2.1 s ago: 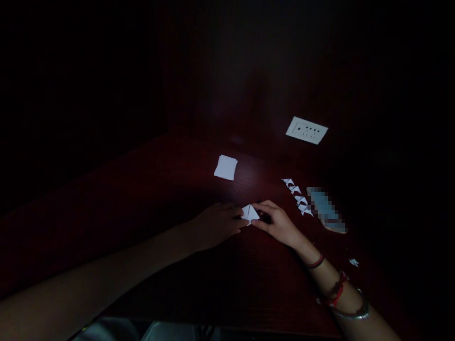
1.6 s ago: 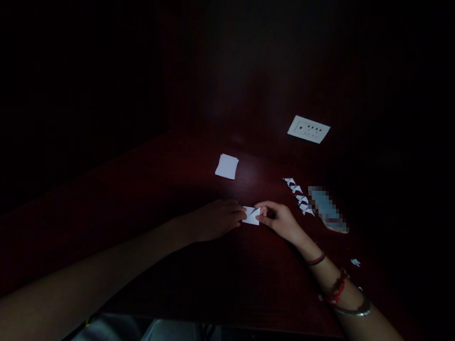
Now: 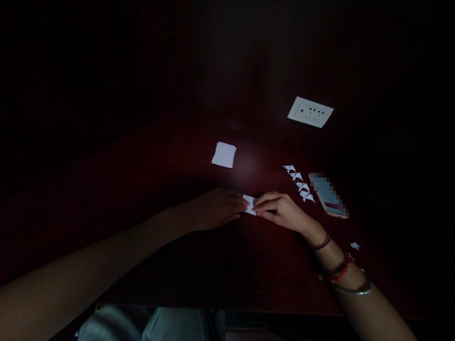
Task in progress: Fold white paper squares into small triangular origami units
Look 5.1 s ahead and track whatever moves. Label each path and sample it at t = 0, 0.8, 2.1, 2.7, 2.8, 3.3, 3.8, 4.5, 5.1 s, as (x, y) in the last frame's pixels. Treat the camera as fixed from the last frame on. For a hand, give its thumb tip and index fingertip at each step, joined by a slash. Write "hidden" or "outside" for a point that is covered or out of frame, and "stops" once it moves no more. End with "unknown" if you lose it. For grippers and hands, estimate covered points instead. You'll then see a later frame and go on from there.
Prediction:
right hand: (258, 215)/(252, 214) (261, 215)/(252, 215) (263, 216)/(251, 216) (265, 211)/(251, 209) (264, 211)/(250, 209) (264, 210)/(253, 211) (266, 212)/(254, 214) stops

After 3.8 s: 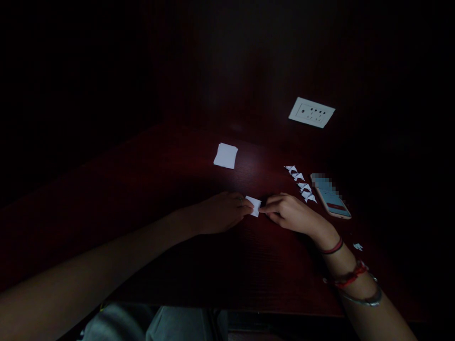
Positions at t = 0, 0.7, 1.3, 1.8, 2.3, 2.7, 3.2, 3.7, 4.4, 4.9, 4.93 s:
right hand: (269, 213)/(257, 215) (270, 218)/(257, 222) (271, 216)/(256, 216) (270, 222)/(258, 225) (269, 217)/(256, 217) (269, 223)/(260, 228) (271, 214)/(255, 212) stops

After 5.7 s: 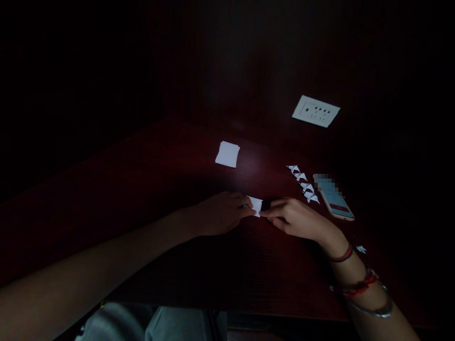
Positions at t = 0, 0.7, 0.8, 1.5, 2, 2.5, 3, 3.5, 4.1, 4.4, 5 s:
right hand: (273, 218)/(258, 219) (271, 216)/(256, 210) (270, 217)/(256, 211) (262, 218)/(256, 206) (261, 220)/(255, 214) (262, 218)/(254, 214) (262, 216)/(255, 213) (261, 208)/(257, 210) (264, 205)/(261, 209) stops

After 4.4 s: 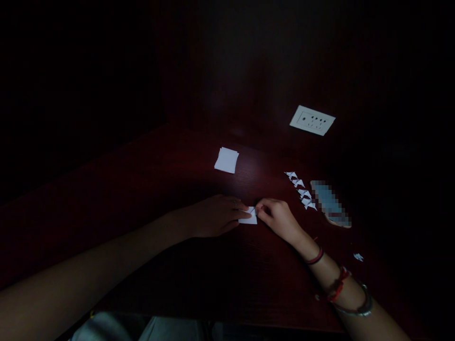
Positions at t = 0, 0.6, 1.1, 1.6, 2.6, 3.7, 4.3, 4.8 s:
left hand: (239, 223)/(252, 217) (239, 223)/(252, 219) (240, 223)/(253, 218) (239, 222)/(253, 215) (239, 223)/(254, 217) (233, 220)/(253, 217) (232, 217)/(253, 217) (230, 216)/(251, 216)
right hand: (259, 211)/(256, 213) (258, 213)/(257, 216) (259, 211)/(258, 213) (258, 209)/(257, 212) (258, 206)/(256, 207) (264, 218)/(251, 217) stops

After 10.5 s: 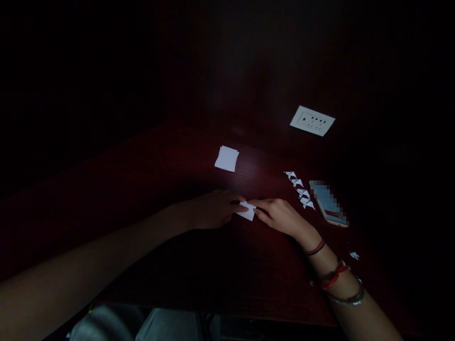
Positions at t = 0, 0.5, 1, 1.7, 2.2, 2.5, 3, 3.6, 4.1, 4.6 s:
right hand: (258, 212)/(246, 203) (261, 212)/(253, 206) (255, 214)/(256, 211) (257, 209)/(256, 210) (258, 206)/(254, 207) (257, 208)/(248, 206) (259, 209)/(248, 201) (259, 209)/(248, 202) (259, 212)/(253, 206) (259, 211)/(259, 210)

